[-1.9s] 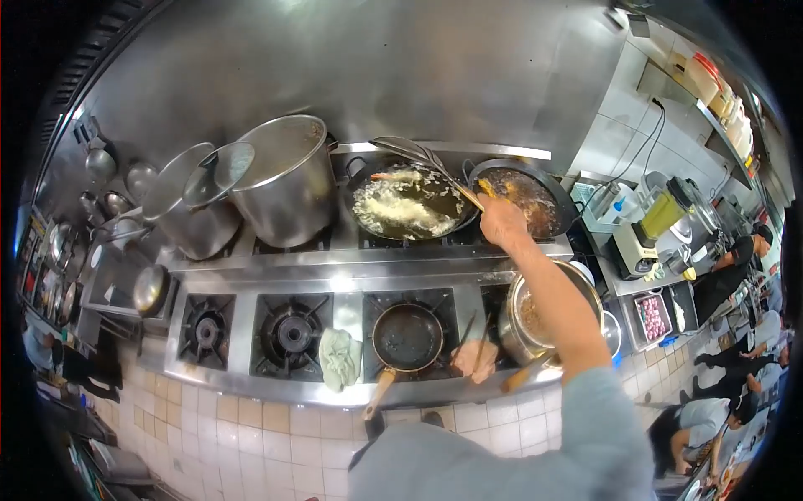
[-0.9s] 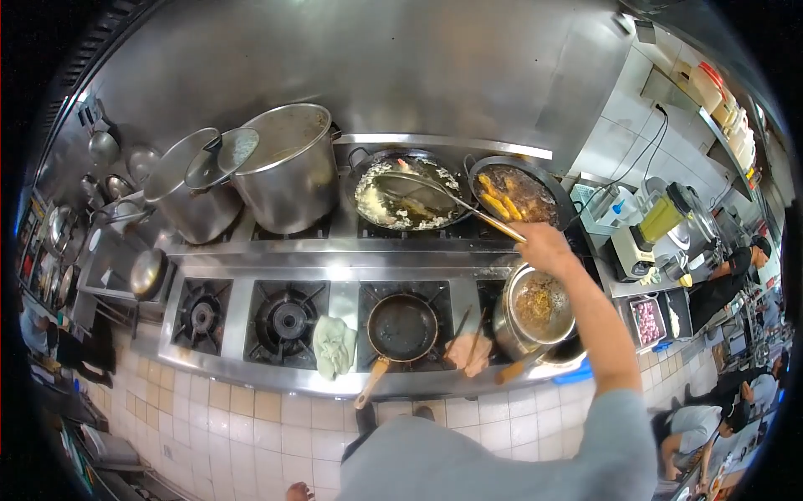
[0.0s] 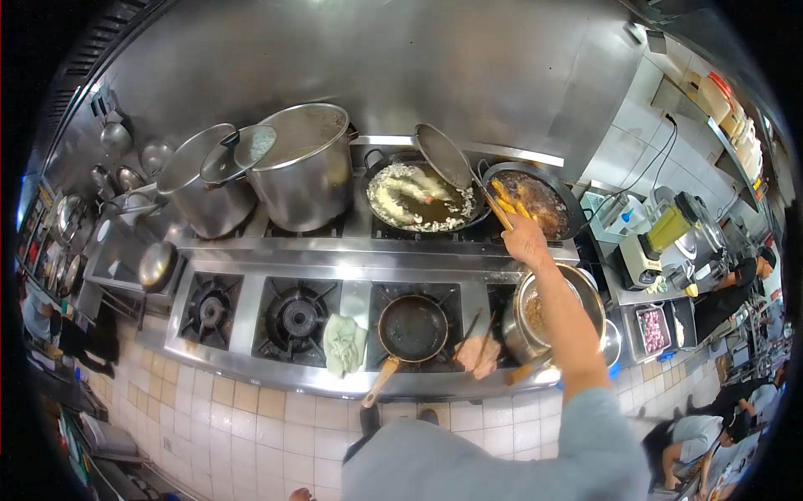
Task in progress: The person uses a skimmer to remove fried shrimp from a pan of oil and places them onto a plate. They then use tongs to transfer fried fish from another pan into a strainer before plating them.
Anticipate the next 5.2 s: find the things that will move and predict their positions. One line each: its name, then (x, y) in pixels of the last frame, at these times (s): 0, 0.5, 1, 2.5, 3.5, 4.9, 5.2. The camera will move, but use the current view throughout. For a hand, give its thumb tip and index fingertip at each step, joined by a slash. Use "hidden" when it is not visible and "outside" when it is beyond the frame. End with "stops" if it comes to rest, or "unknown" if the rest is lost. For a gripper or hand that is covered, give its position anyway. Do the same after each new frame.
mesh skimmer with wooden handle: (452, 167) (404, 191) (429, 174) (433, 207) (433, 207) (420, 172) (411, 178)
left hand: (307, 492)/(307, 493) (308, 489)/(309, 488) (302, 489)/(305, 489) (302, 474)/(303, 474) (308, 477)/(309, 476) (304, 469)/(305, 470) (302, 461)/(302, 463)
right hand: (509, 233)/(509, 225) (465, 261)/(466, 249) (491, 213)/(485, 204) (564, 285)/(571, 301) (646, 444)/(662, 423) (444, 244)/(444, 240) (443, 253)/(446, 239)

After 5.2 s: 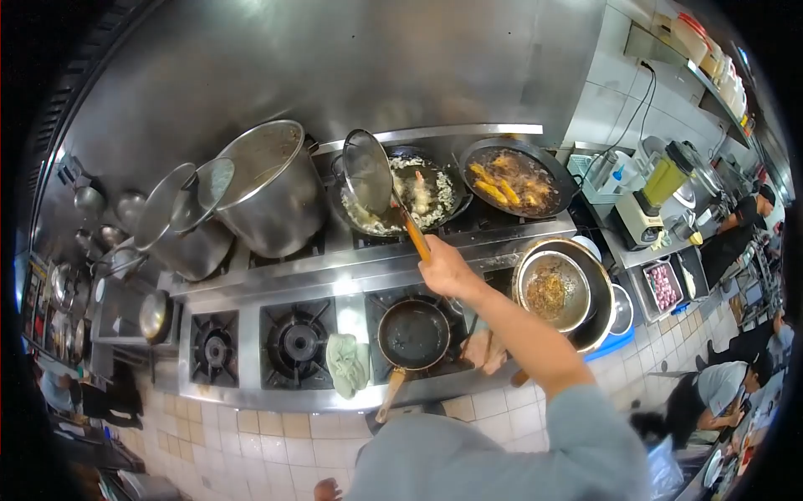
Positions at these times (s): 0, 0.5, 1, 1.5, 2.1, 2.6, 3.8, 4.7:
mesh skimmer with wooden handle: (376, 184) (458, 169) (443, 169) (396, 179) (406, 165) (400, 169) (450, 185) (405, 182)
left hand: (332, 480)/(332, 482) (332, 480)/(328, 480) (336, 485)/(332, 482) (333, 483)/(333, 480) (334, 484)/(330, 486) (333, 479)/(331, 479) (336, 481)/(336, 484) (345, 496)/(343, 495)
right hand: (424, 260)/(425, 243) (496, 262)/(496, 239) (471, 249)/(473, 235) (454, 253)/(451, 233) (456, 232)/(454, 213) (469, 253)/(463, 225) (492, 255)/(488, 242) (511, 242)/(496, 211)

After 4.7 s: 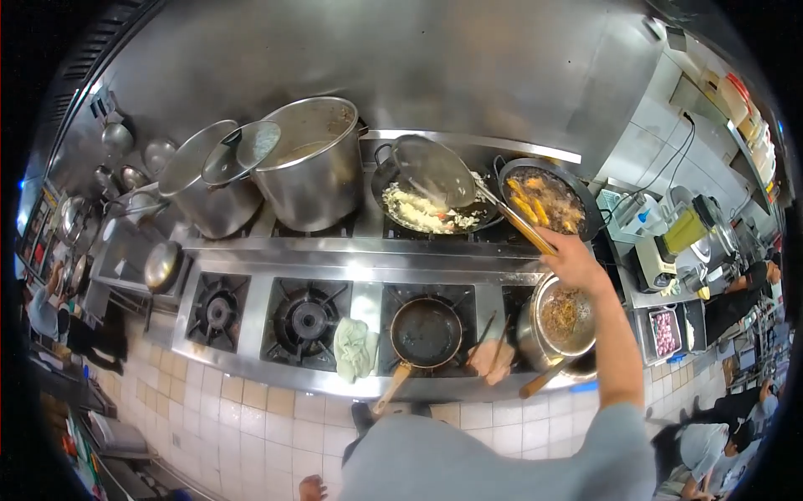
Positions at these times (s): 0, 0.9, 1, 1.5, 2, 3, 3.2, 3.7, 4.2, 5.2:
mesh skimmer with wooden handle: (452, 183) (459, 160) (453, 165) (435, 199) (439, 204) (439, 204) (439, 204) (439, 204) (439, 204) (483, 164)
left hand: (321, 481)/(319, 480) (322, 482)/(320, 478) (320, 480)/(320, 477) (327, 479)/(323, 474) (323, 476)/(323, 474) (309, 459)/(310, 454) (309, 486)/(311, 482) (315, 457)/(317, 455) (340, 455)/(342, 452) (341, 368)/(337, 368)
right hand: (545, 259)/(537, 228) (496, 240)/(492, 239) (495, 240)/(491, 244) (484, 249)/(479, 255) (528, 257)/(527, 248) outside (475, 491)/(478, 490) (498, 466)/(500, 459) (528, 278)/(518, 276) (526, 260)/(532, 243)

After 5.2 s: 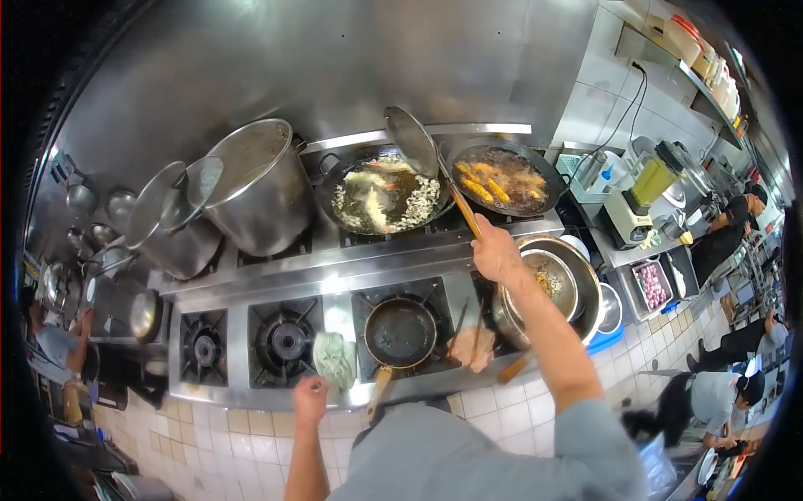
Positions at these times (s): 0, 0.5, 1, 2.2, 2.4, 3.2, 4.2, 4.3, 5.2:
mesh skimmer with wooden handle: (423, 154) (439, 194) (443, 188) (475, 158) (427, 152) (423, 148) (451, 177) (467, 173) (548, 195)
left hand: (323, 383)/(319, 384) (314, 405)/(312, 406) (296, 450)/(296, 453) (336, 455)/(339, 453) (339, 471)/(341, 469) (327, 475)/(331, 475) (326, 465)/(331, 464) (328, 464)/(332, 464) (314, 440)/(315, 442)
right hand: (477, 243)/(481, 225) (473, 264)/(469, 260) (491, 272)/(483, 270) (555, 298)/(554, 265) (494, 245)/(491, 215) (465, 224)/(461, 204) (488, 274)/(483, 256) (514, 279)/(509, 259) (579, 368)/(589, 325)

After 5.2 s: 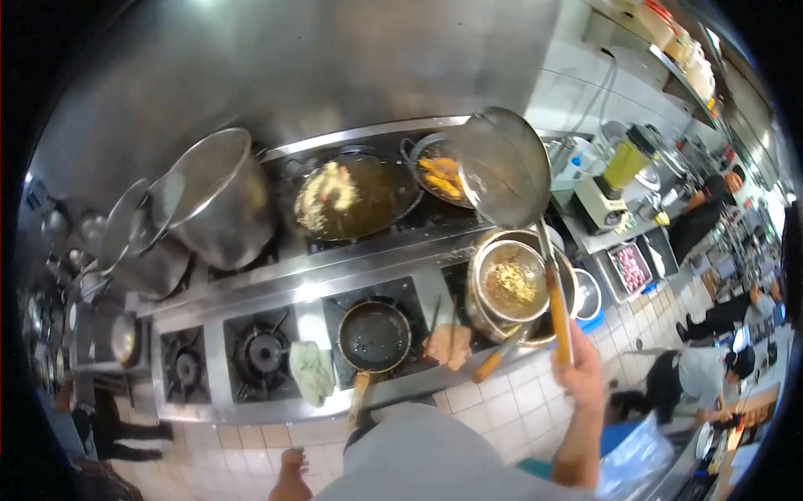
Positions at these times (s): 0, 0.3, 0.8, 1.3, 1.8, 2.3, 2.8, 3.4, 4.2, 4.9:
mesh skimmer with wooden handle: (514, 188) (375, 155) (334, 168) (326, 187) (391, 177) (384, 192) (353, 209) (342, 154) (390, 159) (344, 188)
left hand: (303, 450)/(304, 451) (308, 465)/(313, 466) (333, 497)/(328, 498) (320, 480)/(322, 480) (330, 490)/(329, 491) (331, 491)/(327, 491) (334, 493)/(332, 491) (338, 495)/(332, 494) (336, 493)/(330, 492) (332, 493)/(328, 490)
right hand: (557, 365)/(564, 319) (447, 254)/(439, 217) (413, 242)/(397, 211) (362, 267)/(361, 235) (426, 267)/(426, 234) (437, 280)/(431, 251) (485, 267)/(466, 237) (411, 230)/(403, 198) (431, 239)/(427, 210) (414, 281)/(409, 251)

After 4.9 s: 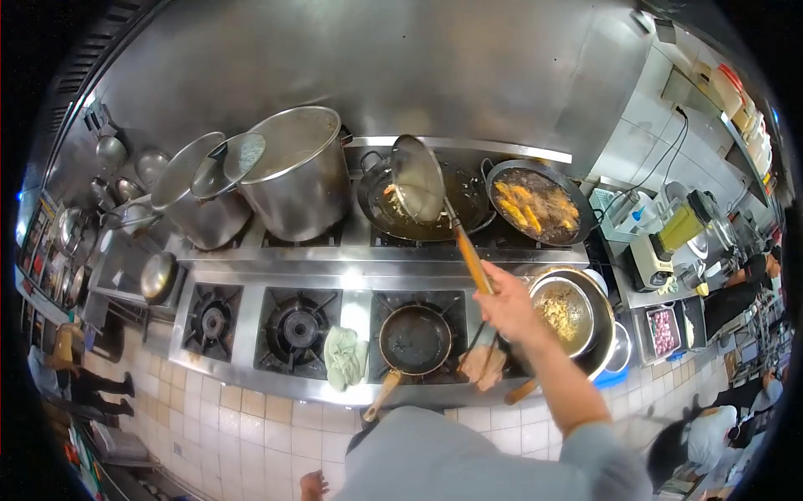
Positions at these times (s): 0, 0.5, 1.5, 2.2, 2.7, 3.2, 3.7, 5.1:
mesh skimmer with wooden handle: (428, 192) (444, 168) (430, 202) (433, 209) stops
slim metal tongs: (492, 351) (492, 351) (492, 351) (492, 351) (492, 351) (492, 351) (492, 351) (601, 241)
left hand: (321, 479)/(318, 475) (322, 472)/(324, 473) (318, 472)/(313, 473) (318, 454)/(318, 451) (342, 448)/(339, 440) (325, 442)/(325, 437) (315, 449)/(318, 448) (329, 448)/(325, 444)
right hand: (481, 294)/(481, 265) (468, 262)/(471, 235) (449, 267)/(443, 265) (554, 366)/(539, 344) (543, 342)/(535, 333) (429, 399)/(422, 387) (489, 450)/(491, 451) (623, 268)/(618, 260)

